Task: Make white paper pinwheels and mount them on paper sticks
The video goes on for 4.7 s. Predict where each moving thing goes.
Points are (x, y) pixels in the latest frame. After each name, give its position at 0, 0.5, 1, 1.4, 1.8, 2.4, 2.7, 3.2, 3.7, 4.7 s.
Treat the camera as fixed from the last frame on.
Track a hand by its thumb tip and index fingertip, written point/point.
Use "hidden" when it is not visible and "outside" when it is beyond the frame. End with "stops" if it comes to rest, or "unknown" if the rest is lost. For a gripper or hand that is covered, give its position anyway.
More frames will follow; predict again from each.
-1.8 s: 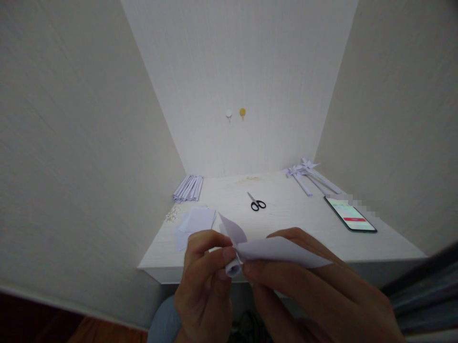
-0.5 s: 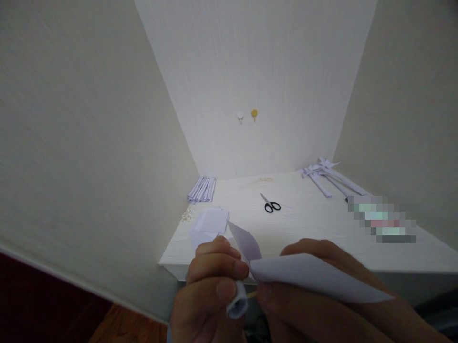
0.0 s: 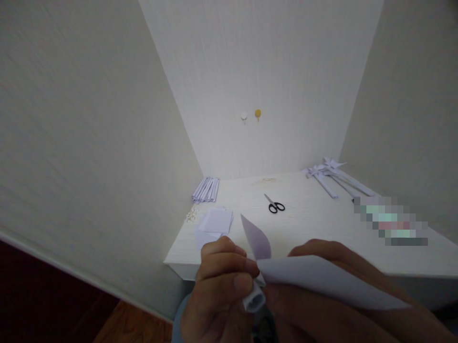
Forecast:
white paper pinwheel on a paper stick: hidden (281, 254) (252, 254) (263, 252) (270, 237) (273, 235) stops

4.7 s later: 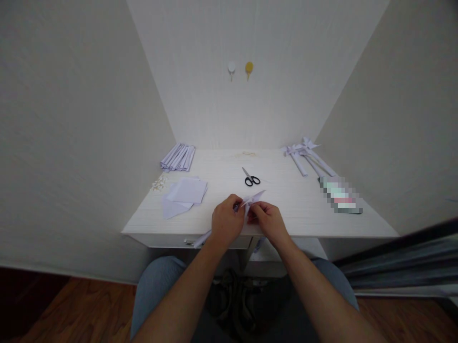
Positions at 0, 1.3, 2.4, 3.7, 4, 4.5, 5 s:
white paper pinwheel on a paper stick: (248, 204) (248, 201) (250, 207) (240, 202) (239, 202) (234, 193) (257, 179)
left hand: (242, 204)/(244, 205) (242, 203)/(246, 208) (251, 206)/(251, 205) (240, 198)/(240, 198) (237, 197)/(238, 199) (230, 191)/(232, 188) (250, 181)/(251, 180)
right hand: (250, 206)/(250, 214) (246, 203)/(244, 210) (254, 201)/(252, 206) (243, 233)/(241, 241) (244, 236)/(239, 242) (246, 243)/(243, 250) (275, 223)/(268, 231)

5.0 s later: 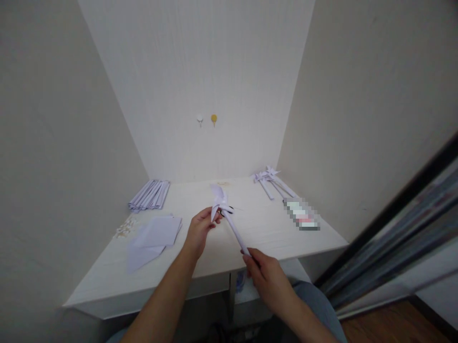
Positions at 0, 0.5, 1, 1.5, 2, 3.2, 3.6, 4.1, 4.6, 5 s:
white paper pinwheel on a paper stick: (225, 212) (269, 174) (268, 175) (268, 175) hidden hidden hidden hidden hidden hidden
square sheet of white paper: (160, 232) (160, 232) (160, 232) (160, 232) (160, 232) (171, 223) (163, 203) (223, 251) (239, 232) (248, 223)
left hand: (218, 215)/(220, 214) (226, 224)/(229, 222) (226, 224)/(229, 222) (226, 224)/(229, 222) (223, 225)/(225, 223) (175, 232)/(171, 228) (167, 222)/(167, 218) (204, 266)/(207, 267) (201, 272)/(204, 256) (197, 231)/(200, 218)
right hand: (245, 254)/(241, 263) (278, 198)/(281, 194) (271, 193)/(274, 189) (273, 187)/(276, 184) (229, 209)/(231, 210) (227, 211)/(230, 211) (228, 209)/(231, 206) (239, 260)/(228, 247) (246, 237)/(245, 237) (254, 226)/(256, 223)

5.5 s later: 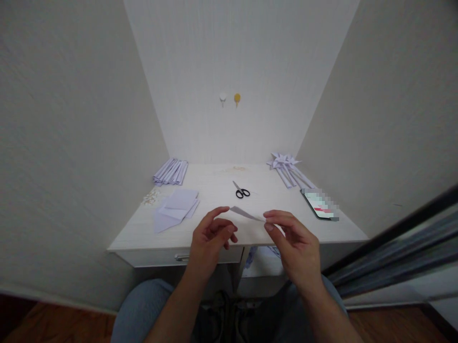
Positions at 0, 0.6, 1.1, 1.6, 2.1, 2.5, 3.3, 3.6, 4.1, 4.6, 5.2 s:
square sheet of white paper: (248, 214) (245, 236) (242, 240) (249, 248) (249, 248) (249, 246) (247, 250) (245, 251) (246, 252) (248, 256) (249, 249)
left hand: (234, 225)/(228, 209) (232, 246)/(225, 214) (234, 261)/(227, 255) (242, 261)/(240, 257) (244, 260)/(230, 244) (243, 260)/(230, 242) (235, 238)/(232, 244) (232, 235)/(229, 238) (231, 238)/(226, 235) (231, 245)/(226, 242) (233, 251)/(232, 253)
right hand: (268, 224)/(267, 222) (259, 251)/(251, 251) (259, 254)/(253, 256) (256, 248)/(257, 247) (257, 246)/(264, 239) (257, 245)/(259, 240) (258, 252)/(260, 233) (261, 245)/(259, 242) (261, 243)/(261, 243) (263, 241)/(263, 245) (276, 232)/(269, 231)

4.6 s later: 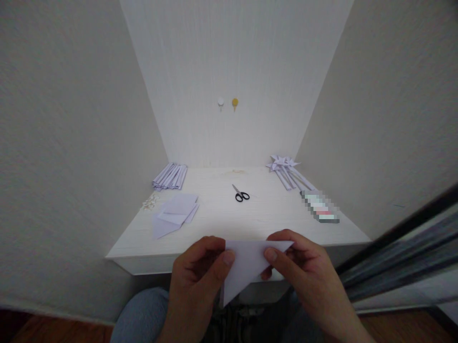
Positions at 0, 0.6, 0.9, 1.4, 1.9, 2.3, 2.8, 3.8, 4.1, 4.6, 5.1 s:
square sheet of white paper: (248, 262) (252, 255) (256, 252) (260, 260) (262, 263) (262, 264) (262, 269) (272, 272) (269, 268) (269, 268) (271, 272)
left hand: (230, 252)/(225, 248) (232, 258)/(231, 260) (238, 258)/(237, 260) (242, 259)/(241, 262) (245, 261)/(242, 263) (247, 260)/(244, 261) (245, 261)/(241, 259) (253, 271)/(256, 269) (250, 270)/(256, 272) (251, 274)/(258, 281) (251, 277)/(258, 285)
right hand: (262, 247)/(262, 251) (274, 238)/(268, 236) (282, 232)/(274, 231) (283, 229)/(279, 235) (281, 231)/(280, 232) (260, 245)/(259, 248) (261, 246)/(258, 251) (264, 244)/(264, 256) (275, 235)/(267, 246) (284, 230)/(269, 242) (286, 225)/(273, 241)

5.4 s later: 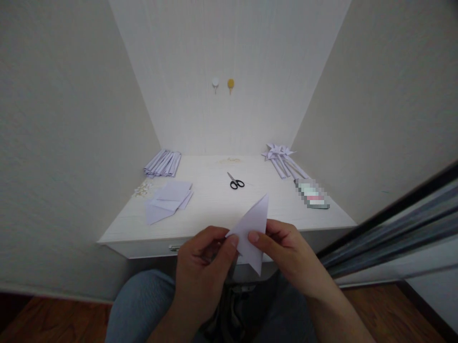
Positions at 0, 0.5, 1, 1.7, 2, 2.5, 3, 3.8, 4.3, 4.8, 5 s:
square sheet of white paper: (250, 232) (238, 219) (230, 215) (242, 228) (247, 234) (248, 241) (239, 226) (231, 216) (230, 257) (200, 253) (194, 247)
left hand: (237, 237)/(239, 244) (226, 222)/(226, 228) (217, 217)/(218, 224) (230, 228)/(229, 234) (233, 231)/(231, 239) (236, 236)/(233, 247) (228, 226)/(225, 233) (216, 221)/(216, 227) (200, 244)/(209, 219) (203, 231)/(204, 243) (191, 229)/(193, 237)
right hand: (246, 231)/(237, 234) (240, 236)/(240, 254) (237, 241)/(237, 262) (245, 225)/(242, 235) (252, 220)/(252, 234) (260, 213)/(250, 221) (243, 231)/(241, 250) (237, 243)/(233, 258) (252, 231)/(254, 240) (232, 182)/(235, 180) (231, 183)/(235, 180)

